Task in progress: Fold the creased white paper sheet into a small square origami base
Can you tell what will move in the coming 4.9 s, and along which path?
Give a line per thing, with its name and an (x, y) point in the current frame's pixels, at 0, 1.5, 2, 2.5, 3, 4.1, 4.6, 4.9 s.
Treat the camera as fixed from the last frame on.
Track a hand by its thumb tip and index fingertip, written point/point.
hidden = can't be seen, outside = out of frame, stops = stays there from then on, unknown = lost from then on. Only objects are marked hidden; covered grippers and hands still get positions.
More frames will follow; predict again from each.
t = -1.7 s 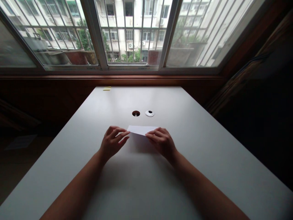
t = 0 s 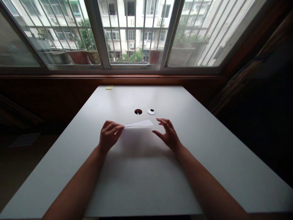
creased white paper sheet: (137, 125) (141, 131) (142, 130) (140, 130) (143, 136) (143, 135) (143, 134) (142, 132)
left hand: (123, 129)/(125, 127) (129, 131)/(123, 119) (131, 131)/(125, 118) (122, 128)/(125, 120) (137, 138)/(134, 144) (134, 133)/(132, 139) (136, 137)/(134, 142) (134, 134)/(132, 138)
right hand: (155, 131)/(157, 120) (156, 131)/(156, 123) (145, 143)/(141, 138) (153, 135)/(150, 135) (152, 132)/(149, 132) (152, 133)/(150, 136) stops

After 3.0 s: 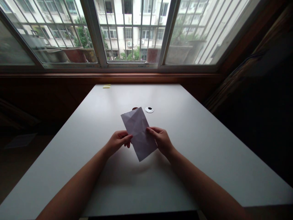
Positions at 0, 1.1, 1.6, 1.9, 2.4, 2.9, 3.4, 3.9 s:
creased white paper sheet: (139, 133) (139, 133) (139, 132) (138, 130) (131, 123) (134, 122) (136, 130) (138, 132)
left hand: (132, 136)/(130, 142) (129, 131)/(128, 137) (132, 135)/(130, 140) (130, 132)/(128, 136) (121, 125)/(122, 124) (121, 128)/(124, 124) (130, 135)/(135, 133) (133, 137)/(136, 134)
right hand: (148, 130)/(145, 130) (148, 131)/(147, 133) (149, 130)/(147, 132) (148, 130)/(147, 133) (147, 131)/(146, 135) (145, 138)/(143, 137) (142, 138)/(139, 131) (141, 139)/(138, 136)

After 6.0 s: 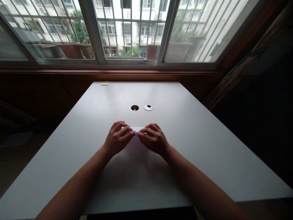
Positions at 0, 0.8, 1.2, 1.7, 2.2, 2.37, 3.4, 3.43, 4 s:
creased white paper sheet: (137, 130) (130, 126) (136, 126) (138, 126) (139, 126) (139, 127) (136, 143) stops
left hand: (133, 135)/(137, 133) (121, 126)/(125, 124) (125, 128)/(128, 126) (125, 128)/(129, 127) (122, 124)/(123, 124) (121, 123)/(121, 123) (130, 131)/(131, 129) (130, 132)/(132, 131) (132, 133)/(131, 135)
right hand: (141, 136)/(136, 134) (158, 125)/(155, 124) (146, 134)/(144, 127) (152, 127)/(148, 125) (158, 122)/(156, 124) (158, 123)/(156, 125) (150, 127)/(148, 129) (149, 128)/(148, 130) (153, 124)/(149, 124)

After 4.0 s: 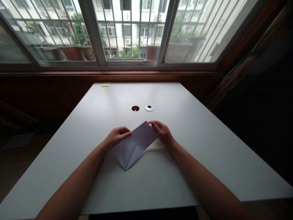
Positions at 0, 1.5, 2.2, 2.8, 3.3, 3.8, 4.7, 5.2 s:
creased white paper sheet: (136, 145) (140, 131) (139, 126) (137, 129) (138, 131) (138, 137) stops
left hand: (132, 134)/(131, 135) (131, 135)/(134, 130) (132, 137)/(131, 137) (131, 133)/(130, 121) (133, 135)/(132, 122) (135, 139)/(136, 130) (132, 131)/(132, 135) (131, 128)/(130, 135)
right hand: (152, 124)/(148, 124) (147, 132)/(144, 128) (146, 133)/(145, 133) (145, 135)/(147, 131) (146, 132)/(145, 123) (145, 134)/(143, 123) (144, 135)/(146, 138) (144, 133)/(148, 138)

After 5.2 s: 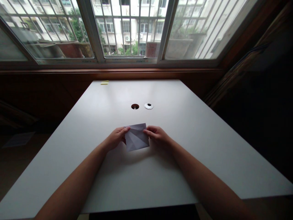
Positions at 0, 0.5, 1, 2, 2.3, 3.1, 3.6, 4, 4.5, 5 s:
creased white paper sheet: (137, 137) (137, 136) (138, 134) (135, 128) (132, 123) (140, 131) (140, 141) (140, 142) (138, 140) (136, 138)
left hand: (130, 127)/(130, 134) (128, 126)/(129, 132) (128, 125)/(129, 129) (130, 128)/(128, 117) (127, 125)/(127, 121) (127, 126)/(129, 132) (135, 136)/(137, 131) (134, 134)/(137, 134) (131, 128)/(131, 133) (128, 126)/(128, 131)
right hand: (144, 132)/(148, 137) (145, 131)/(148, 136) (145, 129)/(148, 134) (149, 126)/(149, 126) (144, 135)/(143, 125) (149, 129)/(149, 129) (145, 131)/(146, 134) (144, 131)/(147, 134) stops

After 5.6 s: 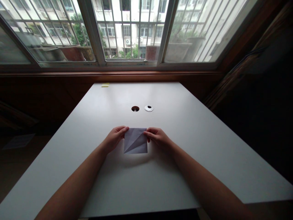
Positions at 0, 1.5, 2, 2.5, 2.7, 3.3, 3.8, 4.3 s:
creased white paper sheet: (136, 141) (139, 138) (137, 135) (137, 133) (136, 131) (136, 133) (136, 134) (137, 132)
left hand: (129, 128)/(129, 133) (136, 142)/(136, 143) (132, 131)/(133, 138) (131, 130)/(131, 125) (129, 127)/(129, 123) (130, 129)/(130, 123) (129, 127)/(130, 124) (129, 128)/(131, 126)
right hand: (144, 133)/(146, 137) (146, 130)/(147, 132) (146, 129)/(147, 133) (147, 128)/(147, 129) (148, 129)/(145, 124) (146, 135)/(142, 131) (146, 136)/(141, 134) (145, 136)/(140, 133)

